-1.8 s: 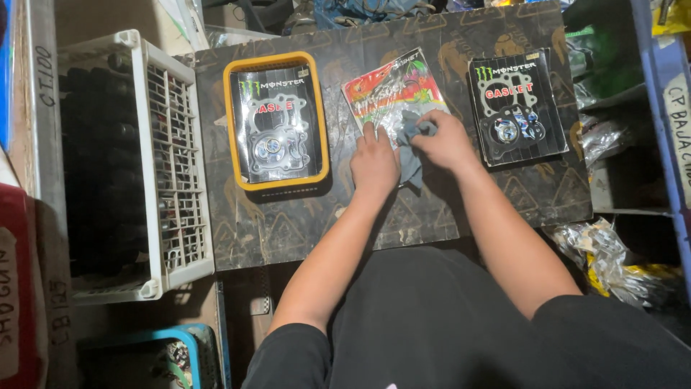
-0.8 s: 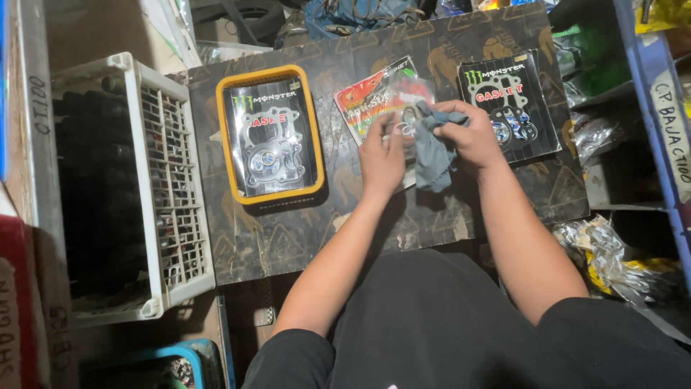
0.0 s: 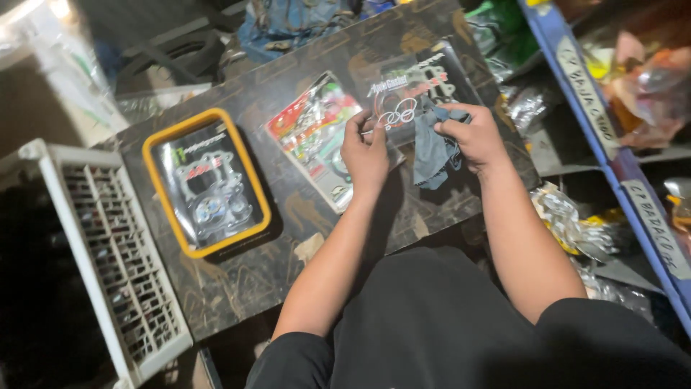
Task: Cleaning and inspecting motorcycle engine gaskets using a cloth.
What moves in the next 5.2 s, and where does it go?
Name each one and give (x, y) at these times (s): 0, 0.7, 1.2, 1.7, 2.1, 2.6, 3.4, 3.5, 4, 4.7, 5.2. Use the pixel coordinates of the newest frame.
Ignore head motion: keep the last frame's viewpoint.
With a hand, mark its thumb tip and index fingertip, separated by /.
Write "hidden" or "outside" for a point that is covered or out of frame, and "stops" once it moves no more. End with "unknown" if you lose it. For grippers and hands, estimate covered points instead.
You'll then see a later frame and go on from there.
blue-gray cloth: (434, 145) (476, 124) (472, 120) (401, 133) (361, 144) (363, 154) (326, 129) (296, 144) (323, 124) (323, 128) (328, 112)
colorful Anti-Stick gasket pack with white back: (329, 142) (329, 142) (329, 142) (329, 142) (336, 137) (348, 151) stops
small clear bag of O-rings: (394, 98) (444, 93) (445, 99) stops
left hand: (378, 124)/(367, 114) (432, 116)/(424, 104) (430, 120)/(423, 111) (370, 147)/(359, 141) (337, 164)/(326, 157) (337, 175)/(322, 162) (339, 179)/(313, 162) (336, 181)/(313, 167) (342, 177)/(315, 166) stops
right hand: (434, 130)/(434, 110) (488, 111)/(487, 99) (483, 109)/(485, 94) (405, 123)/(399, 107) (365, 137)/(362, 125) (364, 143)/(363, 126) (343, 126)/(324, 107) (321, 153)/(298, 140) (338, 116)/(328, 105) (337, 135)/(323, 121) (339, 119)/(338, 112)

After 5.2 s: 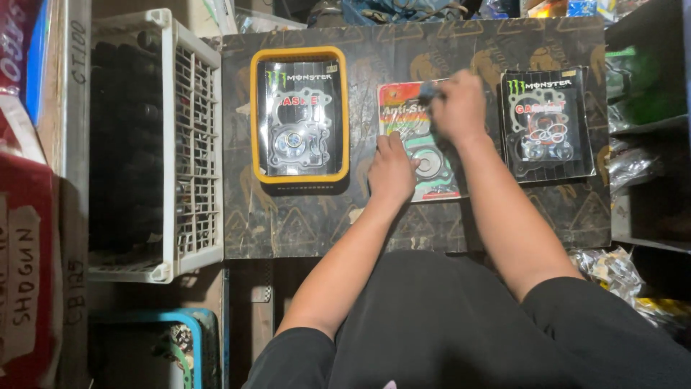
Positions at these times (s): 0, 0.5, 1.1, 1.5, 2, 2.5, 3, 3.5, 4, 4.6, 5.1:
blue-gray cloth: (429, 93) (402, 108) (440, 99) (430, 93) (400, 122) (391, 118) (378, 104) (409, 105) (415, 140) (437, 127) (426, 152)
colorful Anti-Stick gasket pack with white back: (424, 140) (425, 138) (425, 139) (423, 140) (426, 140) (427, 141) (426, 141) (421, 138) (423, 137) (421, 121) (419, 120)
left hand: (416, 163)/(395, 137) (416, 162)/(394, 136) (415, 163)/(393, 135) (415, 162)/(387, 131) (417, 162)/(387, 132) (411, 164)/(387, 134) (416, 164)/(385, 131) (414, 160)/(382, 126) (416, 158)/(383, 125) (415, 142)/(382, 109) (411, 142)/(379, 108)
right hand: (436, 104)/(439, 97) (413, 115)/(406, 108) (446, 104)/(449, 94) (434, 104)/(439, 95) (409, 128)/(404, 119) (402, 129)/(398, 117) (389, 107)/(383, 100) (417, 113)/(415, 108) (425, 149)/(425, 139) (443, 138)/(446, 123) (432, 157)/(436, 143)

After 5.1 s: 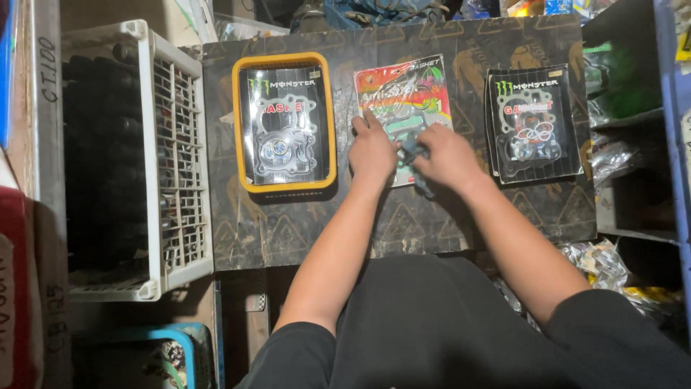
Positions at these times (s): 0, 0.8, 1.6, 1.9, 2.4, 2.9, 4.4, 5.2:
blue-gray cloth: (413, 153) (418, 147) (452, 125) (463, 129) (438, 131) (403, 139) (390, 99) (396, 120)
colorful Anti-Stick gasket pack with white back: (404, 122) (403, 124) (419, 113) (437, 108) (436, 140) (412, 142) (403, 139) (403, 140)
left hand: (398, 145)/(363, 113) (384, 135)/(365, 114) (414, 130)/(390, 116) (444, 111)/(437, 98) (397, 151)/(386, 128) (384, 159)/(367, 136) (413, 168)/(376, 135) (412, 171)/(379, 145)
right hand: (419, 159)/(422, 145) (422, 148)/(421, 137) (454, 111)/(469, 100) (462, 111)/(461, 92) (433, 116)/(429, 115) (398, 125)/(395, 117) (401, 89)/(406, 85) (410, 129)/(419, 114)

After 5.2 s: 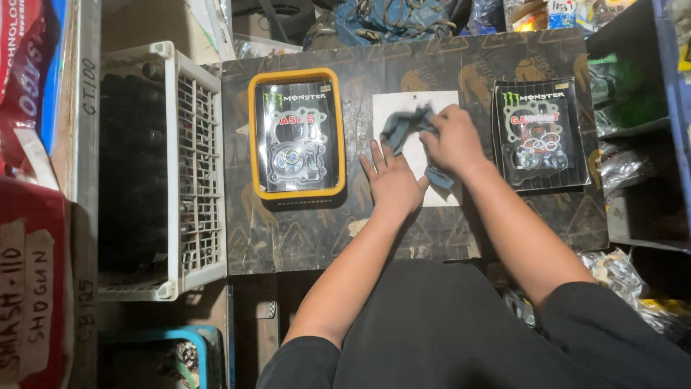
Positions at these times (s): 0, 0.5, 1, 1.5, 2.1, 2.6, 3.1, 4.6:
blue-gray cloth: (410, 130) (406, 140) (394, 136) (413, 135) (402, 142) (414, 143) (418, 100) (400, 142)
left hand: (426, 179)/(394, 153) (419, 187)/(393, 145) (403, 185)/(390, 143) (410, 193)/(389, 140) (413, 191)/(389, 141) (413, 196)/(388, 143) (414, 193)/(389, 141) (414, 190)/(388, 140)
right hand: (424, 138)/(433, 124) (431, 157)/(422, 127) (424, 177)/(405, 138) (420, 135)/(419, 127) (417, 151)/(406, 139) (431, 140)/(426, 137) (437, 111)/(440, 109) (417, 162)/(412, 151)

